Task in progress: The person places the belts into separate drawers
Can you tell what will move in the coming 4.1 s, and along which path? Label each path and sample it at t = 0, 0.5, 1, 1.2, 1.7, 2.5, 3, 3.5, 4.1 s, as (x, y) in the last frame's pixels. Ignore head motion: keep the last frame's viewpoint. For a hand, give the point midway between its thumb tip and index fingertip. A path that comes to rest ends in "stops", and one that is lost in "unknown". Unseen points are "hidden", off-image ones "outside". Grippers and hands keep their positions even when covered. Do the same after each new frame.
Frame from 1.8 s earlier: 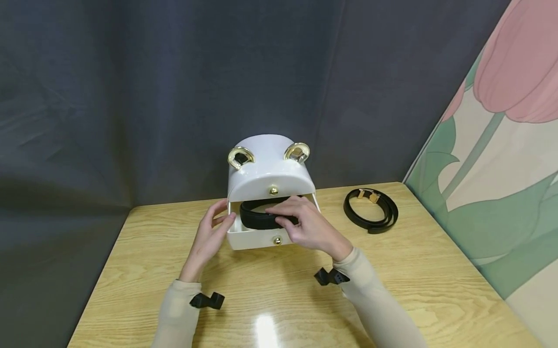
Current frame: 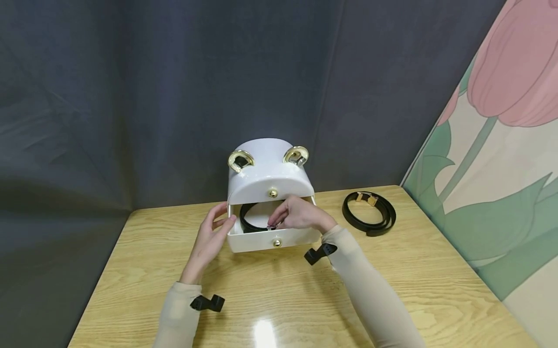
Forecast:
right hand: (281, 228) (274, 216) (279, 239) (280, 246) (281, 247) (281, 245) (280, 243) (280, 241) (279, 237)

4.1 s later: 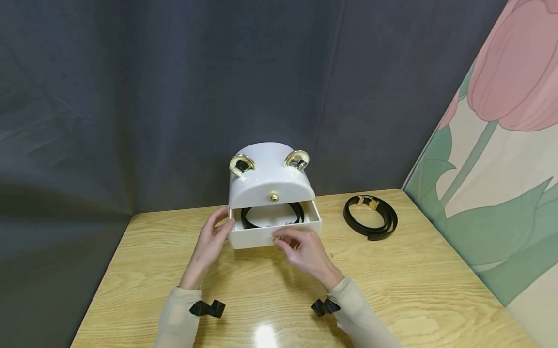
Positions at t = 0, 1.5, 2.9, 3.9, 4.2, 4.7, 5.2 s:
white rectangular drawer with gold knob: (275, 230) (273, 220) (272, 214) stops
right hand: (280, 241) (277, 226) (276, 218) (276, 216) (276, 217) (284, 222) (282, 231)

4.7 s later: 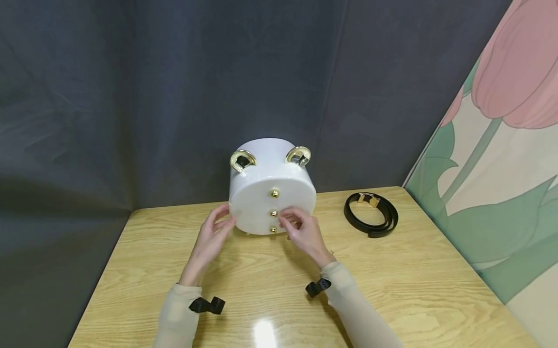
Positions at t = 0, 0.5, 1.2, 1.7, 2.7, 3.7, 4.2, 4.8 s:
right hand: (285, 219) (282, 228) (278, 232) (278, 231) (279, 231) (278, 239) stops

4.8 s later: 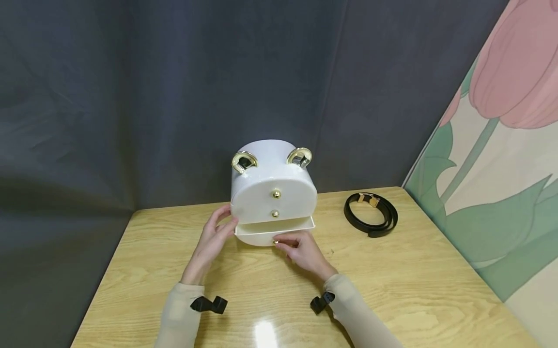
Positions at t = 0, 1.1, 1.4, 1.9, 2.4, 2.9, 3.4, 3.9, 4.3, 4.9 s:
right hand: (280, 243) (282, 249) (281, 252) (283, 257) (283, 257) (284, 260) (290, 257) (322, 238) (338, 234) (358, 234)

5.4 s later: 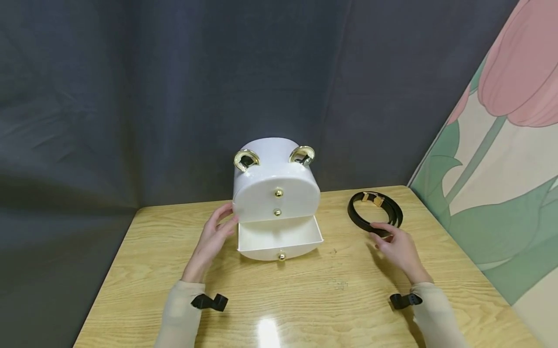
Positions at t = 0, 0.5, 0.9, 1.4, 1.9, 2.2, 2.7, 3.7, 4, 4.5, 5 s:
right hand: (376, 230) (385, 228) (387, 229) (388, 225) (383, 230) (383, 230) (385, 229) (387, 226) stops

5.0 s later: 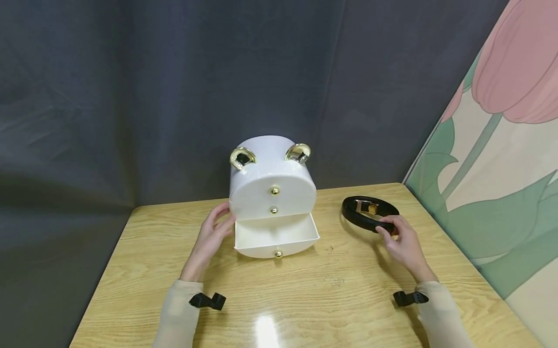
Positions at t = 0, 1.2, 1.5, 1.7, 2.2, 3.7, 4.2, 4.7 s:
black belt with gold buckle: (371, 215) (370, 214) (371, 215) (369, 217) (366, 218) (344, 226) (335, 230) (325, 235)
right hand: (385, 226) (388, 229) (388, 230) (388, 232) (386, 235) (370, 247) (361, 250) (351, 252)

